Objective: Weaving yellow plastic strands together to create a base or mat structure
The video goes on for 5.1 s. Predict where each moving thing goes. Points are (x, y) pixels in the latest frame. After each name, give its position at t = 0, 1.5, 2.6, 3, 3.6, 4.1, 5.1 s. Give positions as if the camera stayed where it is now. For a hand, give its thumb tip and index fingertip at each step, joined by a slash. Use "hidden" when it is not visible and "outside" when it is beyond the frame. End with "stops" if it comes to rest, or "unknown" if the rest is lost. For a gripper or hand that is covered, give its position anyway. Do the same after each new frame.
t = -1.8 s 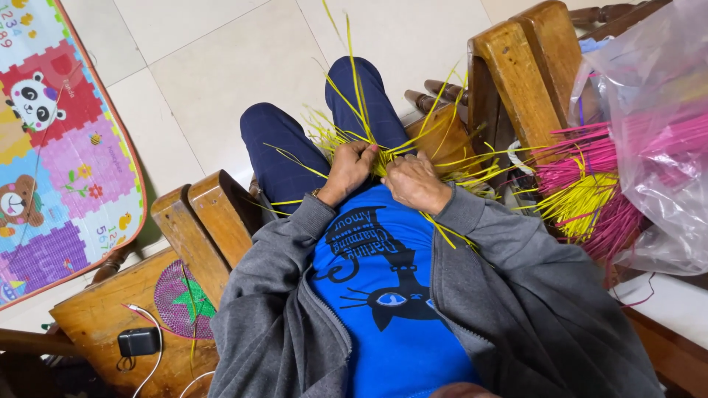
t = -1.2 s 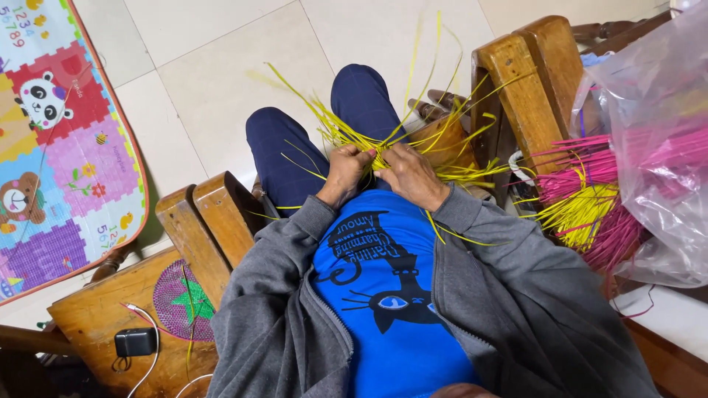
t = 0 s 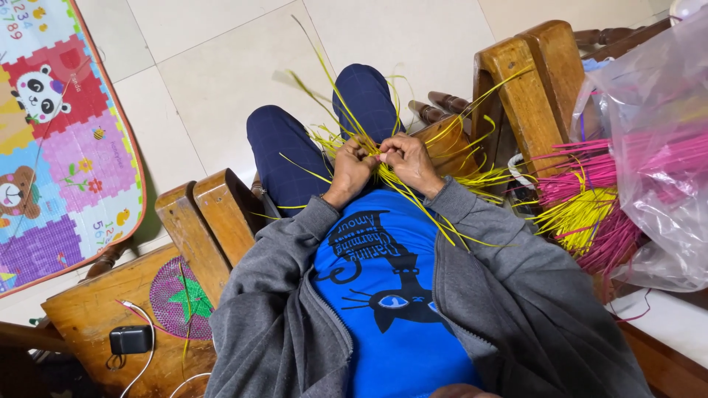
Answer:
left hand: (381, 157)/(377, 145) (361, 160)/(358, 157) (365, 165)/(365, 163) (364, 164)/(365, 164) (373, 161)/(376, 162) stops
right hand: (383, 155)/(379, 151) (378, 158)/(376, 160) (376, 176)/(376, 175) (376, 186)/(376, 189) (385, 172)/(389, 169) (387, 169)/(384, 168) (374, 152)/(369, 138)

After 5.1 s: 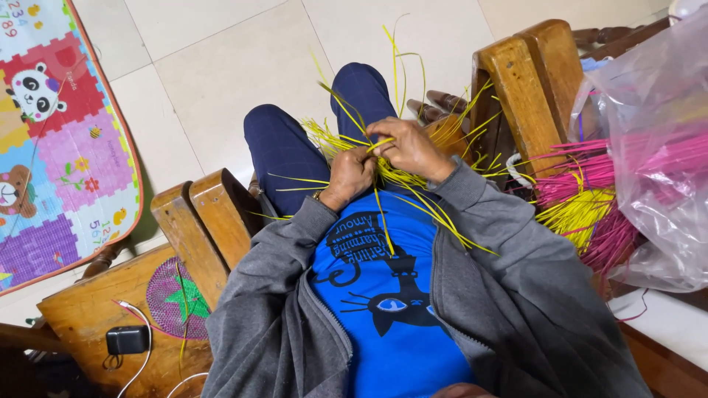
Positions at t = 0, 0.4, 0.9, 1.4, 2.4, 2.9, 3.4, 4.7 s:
right hand: (373, 149)/(368, 135) (376, 183)/(378, 186) (390, 167)/(389, 170) (399, 167)/(397, 169) (381, 142)/(376, 138) (384, 177)/(384, 185) (396, 158)/(389, 159) (384, 154)/(380, 148)

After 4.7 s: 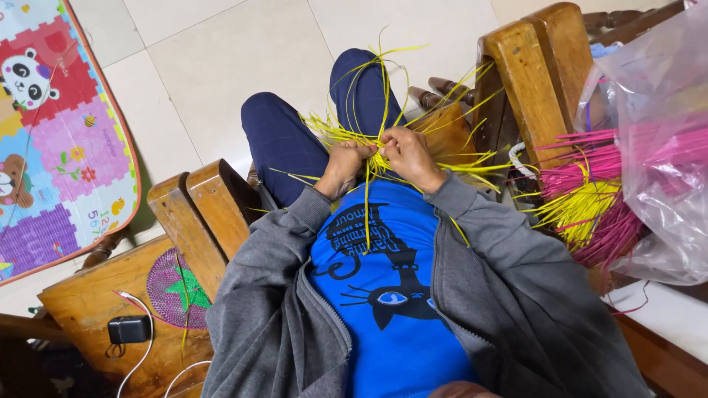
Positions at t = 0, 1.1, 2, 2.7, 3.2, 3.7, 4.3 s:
left hand: (374, 148)/(365, 156) (376, 144)/(376, 146) (330, 103)/(327, 112) (313, 106)/(308, 114) (363, 155)/(368, 157) (366, 150)/(372, 146) (368, 152)/(373, 150)
right hand: (385, 145)/(381, 139) (382, 148)/(381, 141) (376, 161)/(369, 147) (374, 160)/(363, 149) (375, 160)/(373, 147) (370, 147)/(371, 145) (369, 149)/(372, 142)

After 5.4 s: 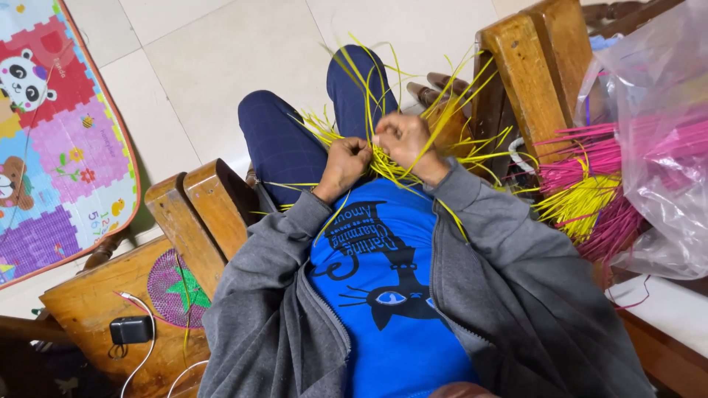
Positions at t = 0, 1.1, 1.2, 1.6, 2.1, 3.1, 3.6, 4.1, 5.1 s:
left hand: (368, 152)/(373, 153) (380, 154)/(374, 157) (375, 152)/(372, 155) (373, 152)/(374, 155) (373, 150)/(374, 157) (366, 142)/(368, 143) (367, 141)/(370, 139) (368, 143)/(369, 147) (372, 141)/(374, 132)
right hand: (376, 138)/(376, 135) (386, 131)/(386, 135) (391, 114)/(387, 115) (376, 144)/(374, 142) (374, 173)/(377, 179) (405, 94)/(391, 99) (369, 144)/(369, 142) (399, 178)/(395, 179) (375, 139)/(372, 133)

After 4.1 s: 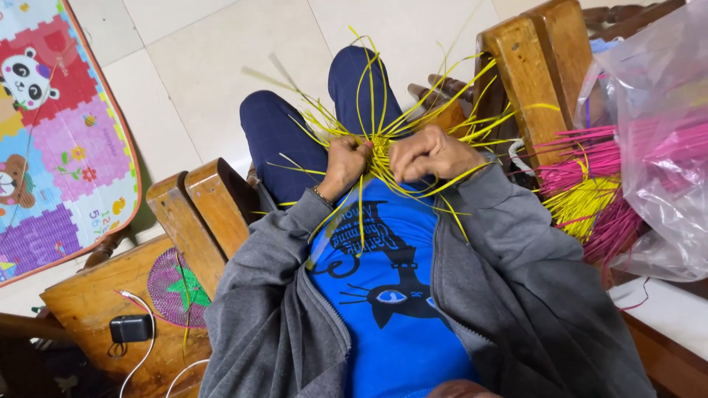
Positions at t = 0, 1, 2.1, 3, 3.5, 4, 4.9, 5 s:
left hand: (369, 144)/(370, 148) (373, 141)/(376, 133) (376, 143)/(368, 150) (366, 139)/(373, 140) (368, 138)/(374, 141) (371, 143)/(375, 145) stops
right hand: (400, 179)/(396, 180) (376, 140)/(373, 134) (357, 161)/(351, 152) (378, 129)/(374, 127) (374, 130)/(378, 129) (378, 144)/(374, 148) (378, 148)/(371, 146) (380, 140)/(374, 141)

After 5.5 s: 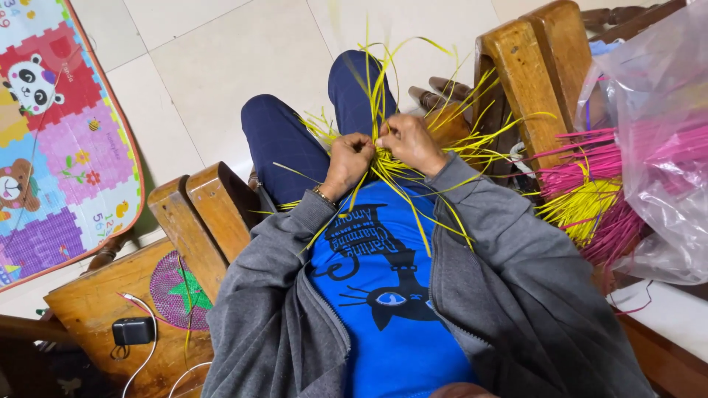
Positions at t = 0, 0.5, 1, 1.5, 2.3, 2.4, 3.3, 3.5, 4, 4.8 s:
right hand: (380, 140)/(383, 137) (376, 144)/(375, 143) (382, 155)/(378, 142) (376, 122)/(379, 123) (387, 146)/(382, 146) (384, 136)/(381, 137) (373, 155)/(371, 157) (371, 148)/(374, 144) (372, 143)/(372, 135) (364, 157)/(360, 152)

